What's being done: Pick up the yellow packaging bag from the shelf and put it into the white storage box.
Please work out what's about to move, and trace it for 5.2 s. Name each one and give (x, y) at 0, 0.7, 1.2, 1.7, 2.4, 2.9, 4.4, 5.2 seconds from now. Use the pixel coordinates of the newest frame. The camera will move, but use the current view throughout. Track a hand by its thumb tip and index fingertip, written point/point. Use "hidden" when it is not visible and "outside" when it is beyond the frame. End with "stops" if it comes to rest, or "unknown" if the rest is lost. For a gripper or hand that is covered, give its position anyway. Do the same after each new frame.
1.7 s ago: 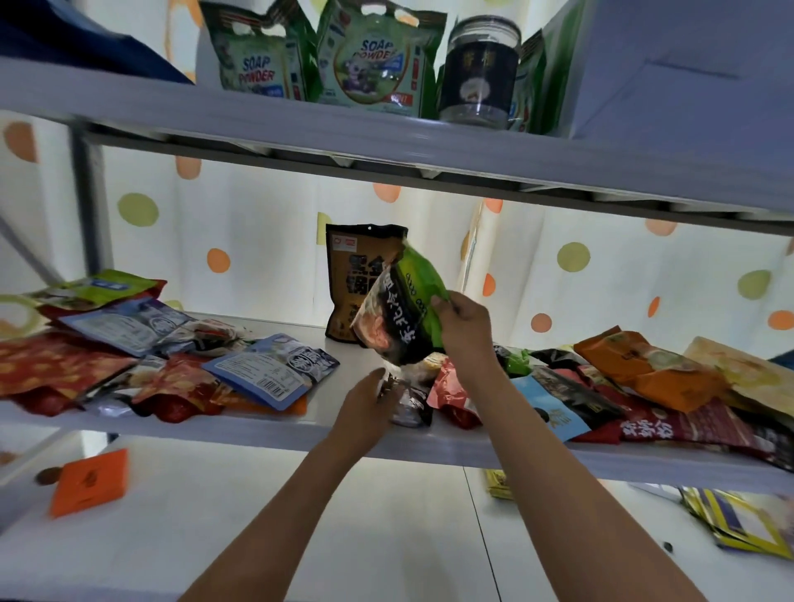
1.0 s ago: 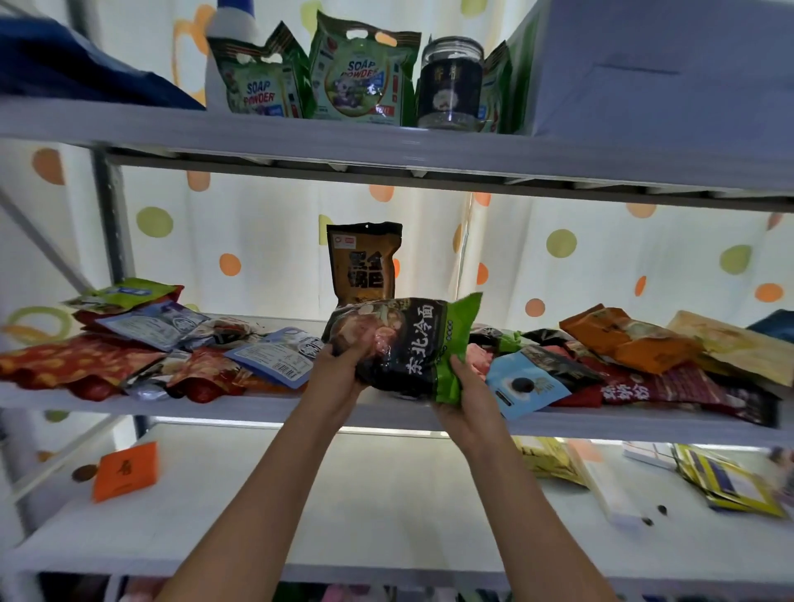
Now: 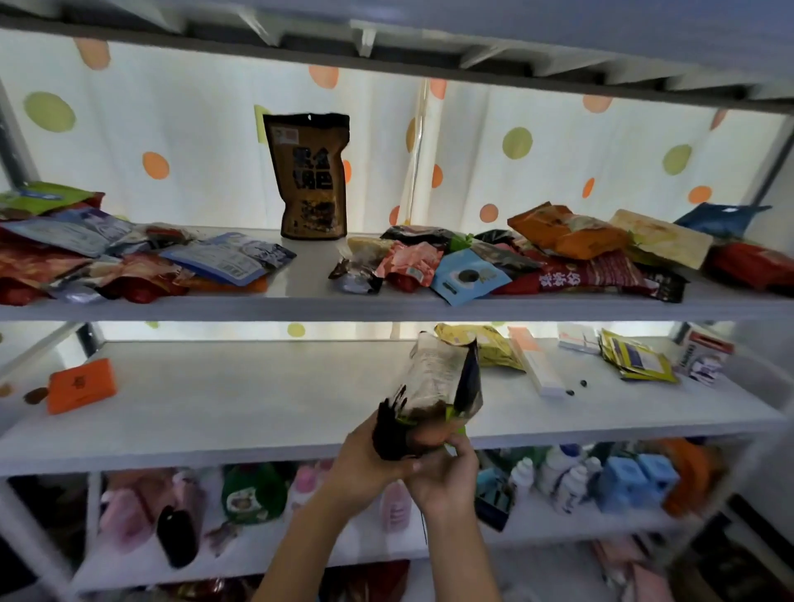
black and green noodle bag: (429, 395) (377, 397) (329, 319) (336, 247) (307, 250) (311, 252) (324, 233) (314, 258)
clear packet of pale noodles: (366, 249) (366, 249) (366, 249) (361, 248) (355, 246) (358, 252) (370, 132) (345, 170)
left hand: (426, 470)/(412, 421) (350, 442)/(345, 430) (289, 364)/(282, 349) (289, 276)/(286, 261) (278, 280)/(274, 257) (283, 279)/(277, 263) (316, 246)/(283, 215) (318, 239)/(309, 226)
right hand: (432, 431)/(414, 409) (424, 370)/(432, 352) (350, 242)/(353, 231) (367, 250)/(371, 246) (347, 255)/(359, 246) (372, 252)/(369, 243) (388, 137)/(393, 146) (361, 156)/(365, 168)

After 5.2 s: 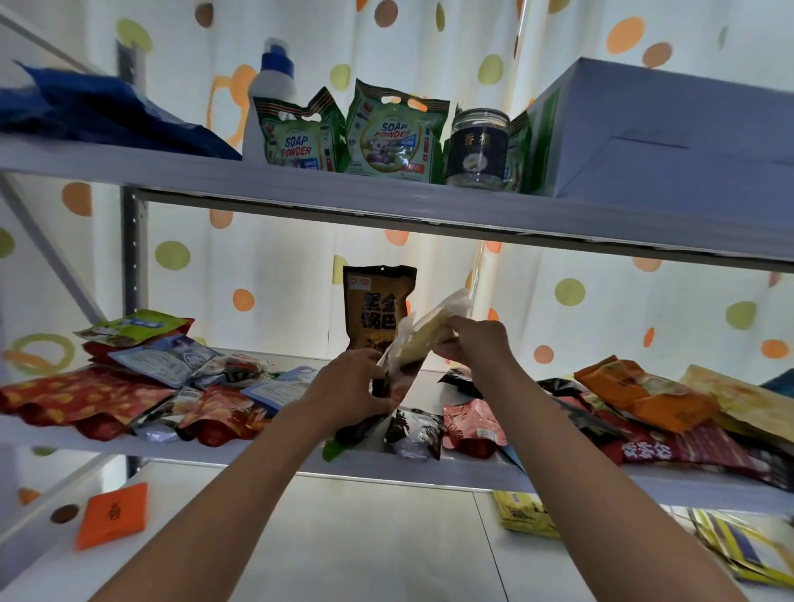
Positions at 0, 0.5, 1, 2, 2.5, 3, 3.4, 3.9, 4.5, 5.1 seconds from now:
black and green noodle bag: (378, 403) (365, 409) (372, 406) (363, 406) (350, 407) (370, 406) (436, 463) outside outside outside
clear packet of pale noodles: (426, 333) (411, 349) (397, 361) (389, 368) (368, 366) (393, 324) (414, 388) (545, 524) outside outside
left hand: (397, 399)/(387, 382) (380, 398)/(372, 386) (378, 396)/(378, 369) (354, 379)/(359, 371) (327, 380)/(332, 370) (340, 340)/(341, 340) (399, 432)/(369, 398) outside/(538, 596) outside outside
right hand: (444, 323)/(445, 332) (423, 351)/(425, 354) (411, 350)/(412, 371) (428, 362)/(420, 373) (389, 378)/(389, 389) (438, 346)/(435, 348) (458, 383)/(451, 389) (606, 537)/(593, 543) outside outside

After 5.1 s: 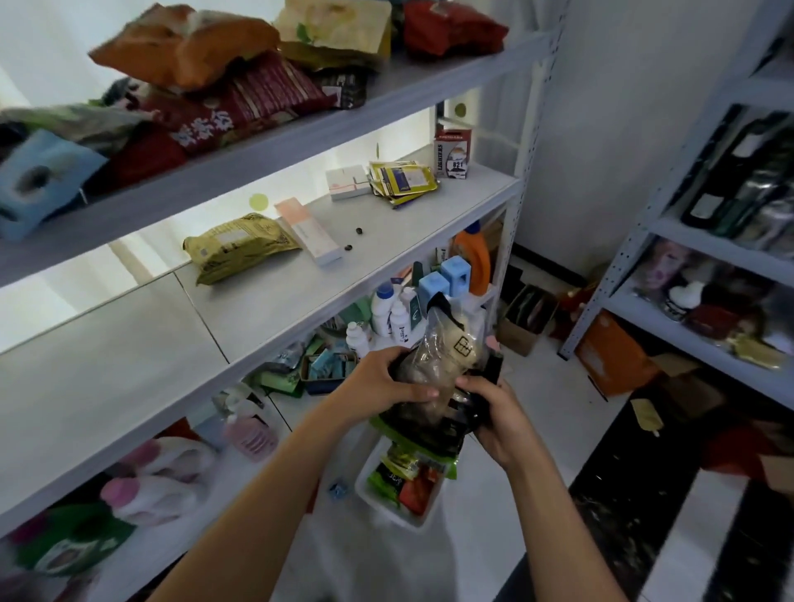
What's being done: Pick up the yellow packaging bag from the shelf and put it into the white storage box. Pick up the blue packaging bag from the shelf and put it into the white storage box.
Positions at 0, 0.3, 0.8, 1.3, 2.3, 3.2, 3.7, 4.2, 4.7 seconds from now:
black and green noodle bag: (434, 397) (431, 378) (429, 433) (410, 499) (406, 487) stops
clear packet of pale noodles: (444, 351) (434, 329) (432, 391) (416, 466) hidden hidden hidden hidden hidden
left hand: (439, 394)/(429, 369) (428, 370)/(419, 354) (422, 398)/(420, 402) (406, 470)/(402, 475) (403, 398)/(404, 388) outside outside outside outside
right hand: (451, 383)/(444, 367) (444, 355)/(444, 348) (429, 417)/(441, 414) (413, 486)/(421, 484) (422, 429)/(423, 412) outside outside outside outside

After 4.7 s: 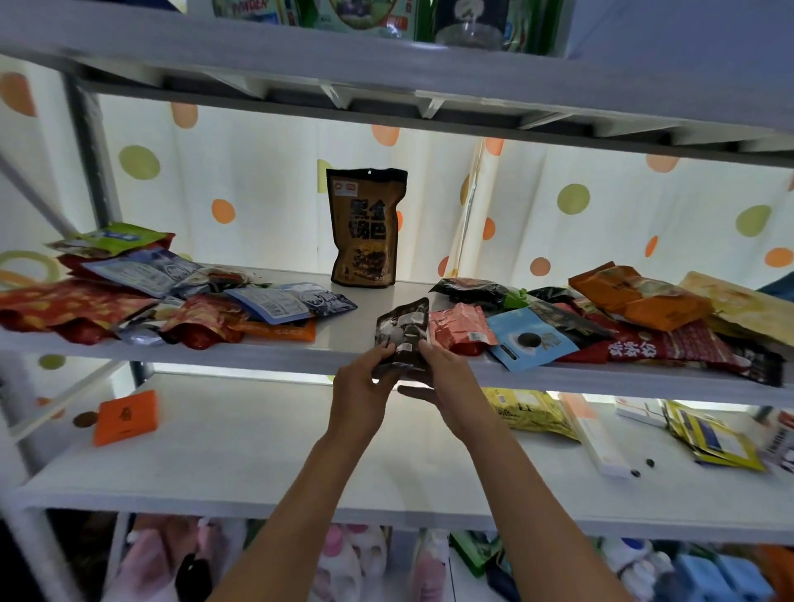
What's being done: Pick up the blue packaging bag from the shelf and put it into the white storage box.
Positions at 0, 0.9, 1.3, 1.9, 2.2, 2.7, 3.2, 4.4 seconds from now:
small black and white chestnut pouch: (403, 338) (427, 483) (453, 509) (524, 554) (604, 580) (525, 419) (371, 286) (373, 328)
left hand: (400, 366)/(397, 346) (405, 523)/(406, 508) (431, 549)/(430, 533) (511, 570)/(514, 567) outside/(607, 601) (529, 443)/(537, 416) (385, 305)/(385, 280) (330, 250)/(330, 238)
right hand: (421, 343)/(405, 347) (431, 503)/(430, 488) (467, 508)/(459, 507) (546, 571)/(536, 573) (617, 597)/(613, 585) (527, 433)/(519, 412) (385, 311)/(368, 294) (380, 249)/(376, 236)

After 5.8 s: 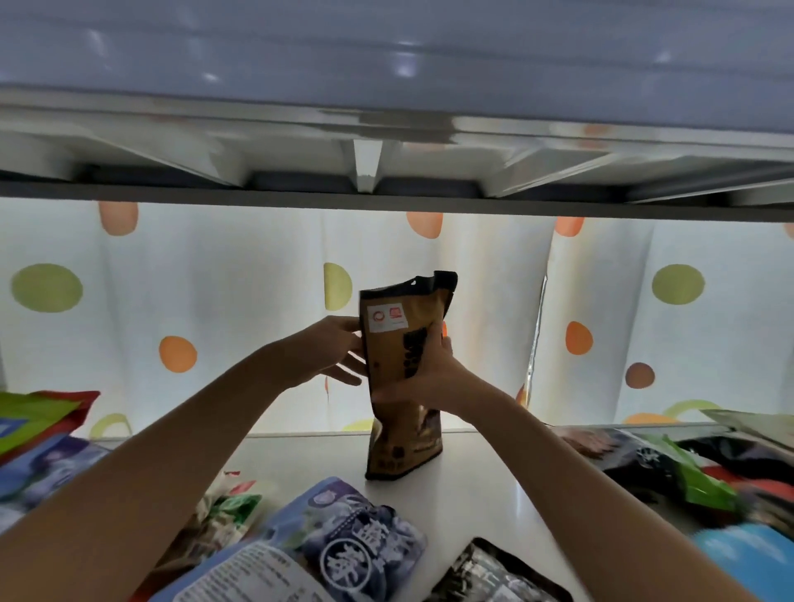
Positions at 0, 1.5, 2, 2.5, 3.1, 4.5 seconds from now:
brown and black stand-up snack bag: (404, 372) (385, 388) (416, 380) (422, 377) (418, 370) (418, 370)
left hand: (365, 345)/(387, 339) (397, 373)/(399, 343) (364, 360)/(385, 332) (390, 353)/(374, 378) (534, 463)/(536, 455) outside
right hand: (367, 403)/(429, 311) (438, 396)/(413, 360) (456, 371)/(454, 363) (445, 393)/(443, 365) (596, 491)/(585, 465) outside

